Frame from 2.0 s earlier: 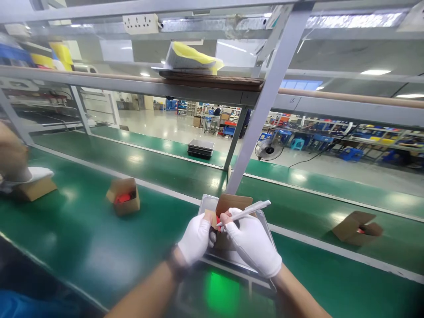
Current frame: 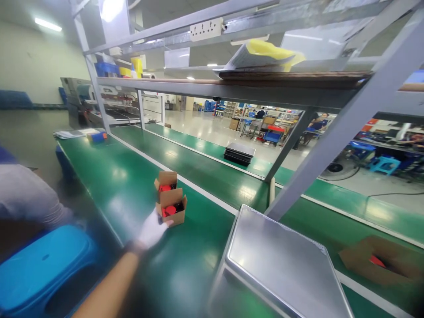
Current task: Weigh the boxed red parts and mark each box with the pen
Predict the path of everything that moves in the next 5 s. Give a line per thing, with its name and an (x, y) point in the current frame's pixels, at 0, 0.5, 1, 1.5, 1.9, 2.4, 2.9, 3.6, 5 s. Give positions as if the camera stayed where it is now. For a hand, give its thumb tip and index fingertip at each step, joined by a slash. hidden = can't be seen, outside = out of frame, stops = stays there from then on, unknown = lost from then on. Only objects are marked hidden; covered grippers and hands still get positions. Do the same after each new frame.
white pen: hidden hidden hidden outside outside outside outside (344, 259) hidden
cardboard box with red parts: (172, 208) (164, 187) stops
cardboard box with red parts: (378, 262) (378, 262) (368, 233) (312, 265) (312, 265) (312, 265) (306, 261) (303, 257) (281, 225)

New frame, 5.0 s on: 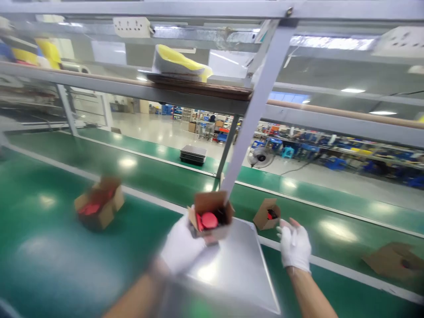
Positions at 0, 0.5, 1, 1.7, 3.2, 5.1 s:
white pen: hidden hidden hidden (311, 304) (243, 229) hidden
cardboard box with red parts: (211, 218) (84, 241) (74, 219) stops
cardboard box with red parts: (267, 215) (267, 215) (268, 229) (226, 234) (229, 230) (150, 207)
cardboard box with red parts: (394, 262) (394, 262) (394, 262) (394, 262) (394, 262) (236, 204)
left hand: (212, 234)/(203, 215) (85, 254)/(76, 243) (137, 235)/(133, 240) (158, 253)/(152, 263) (211, 226)/(214, 235) (160, 219)/(151, 215)

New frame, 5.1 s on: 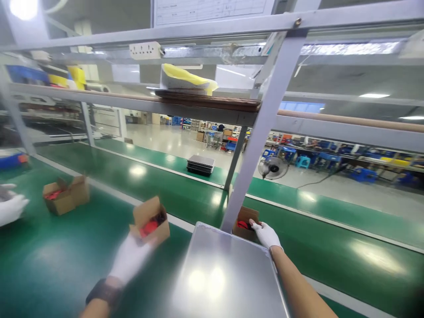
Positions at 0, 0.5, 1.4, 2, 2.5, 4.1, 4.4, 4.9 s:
white pen: hidden (352, 265) outside outside (250, 264) hidden hidden hidden
cardboard box with red parts: (150, 223) (125, 208) stops
cardboard box with red parts: (246, 223) (298, 252) (231, 264) (233, 263) (235, 260) (193, 219) (128, 224) (109, 214)
left hand: (160, 239)/(152, 233) (124, 240)/(112, 237) (163, 289)/(157, 294) (218, 255)/(214, 276) (211, 249)/(211, 274) (189, 245)/(179, 227) (125, 241)/(116, 232) (161, 255)/(153, 263)
right hand: (254, 222)/(256, 225) (315, 248)/(310, 248) outside (260, 315)/(249, 291) (222, 260)/(226, 280) unknown

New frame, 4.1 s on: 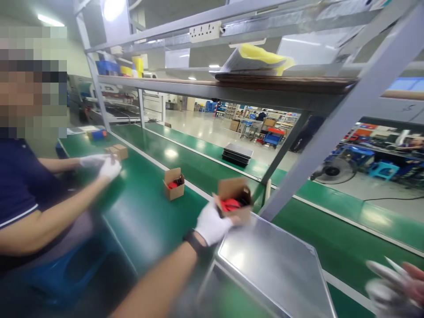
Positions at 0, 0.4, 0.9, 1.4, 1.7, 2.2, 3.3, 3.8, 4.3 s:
white pen: hidden hidden hidden outside outside outside (311, 299) (303, 239) (299, 239)
cardboard box with red parts: (233, 201) (175, 194) (161, 183) stops
cardboard box with red parts: hidden hidden hidden (400, 258) (297, 253) (297, 253) (271, 241) stops
left hand: (238, 220)/(227, 204) (178, 204)/(171, 197) (202, 223)/(195, 227) (207, 223)/(200, 229) (208, 220)/(200, 227) (206, 231)/(199, 237) (252, 224)/(253, 237) stops

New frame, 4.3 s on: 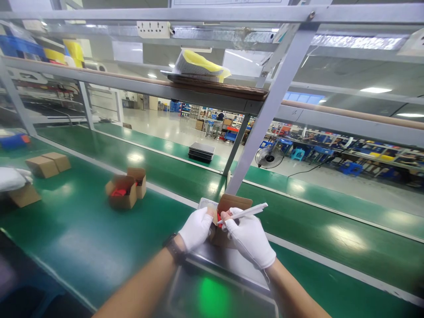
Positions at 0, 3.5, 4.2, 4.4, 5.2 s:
white pen: (243, 213) (319, 224) (298, 316) (310, 303) (274, 230)
cardboard box with red parts: (229, 221) (112, 193) stops
cardboard box with red parts: hidden (281, 215) (236, 223) stops
left hand: (213, 209)/(213, 223) (178, 220)/(173, 227) (179, 229)/(175, 240) (180, 219)/(179, 225) (223, 211)/(226, 222)
right hand: (223, 213)/(225, 225) (296, 208)/(297, 215) (283, 291)/(280, 285) (292, 275)/(289, 267) (250, 223)/(243, 226)

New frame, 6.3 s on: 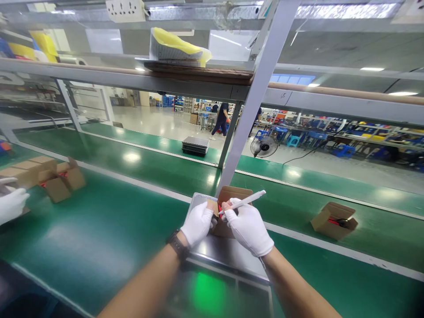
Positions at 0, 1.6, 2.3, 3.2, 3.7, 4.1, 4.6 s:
white pen: (243, 201) (317, 214) (287, 293) (244, 256) (257, 234) (247, 208) (248, 209)
cardboard box with red parts: (230, 211) (125, 194) stops
cardboard box with red parts: (335, 221) (287, 196) (232, 220) (235, 216) stops
right hand: (226, 204)/(224, 213) (301, 202)/(297, 206) (273, 268)/(272, 261) (238, 244)/(233, 225) (242, 225)/(234, 213) (227, 209)/(228, 221) (227, 210)/(228, 223)

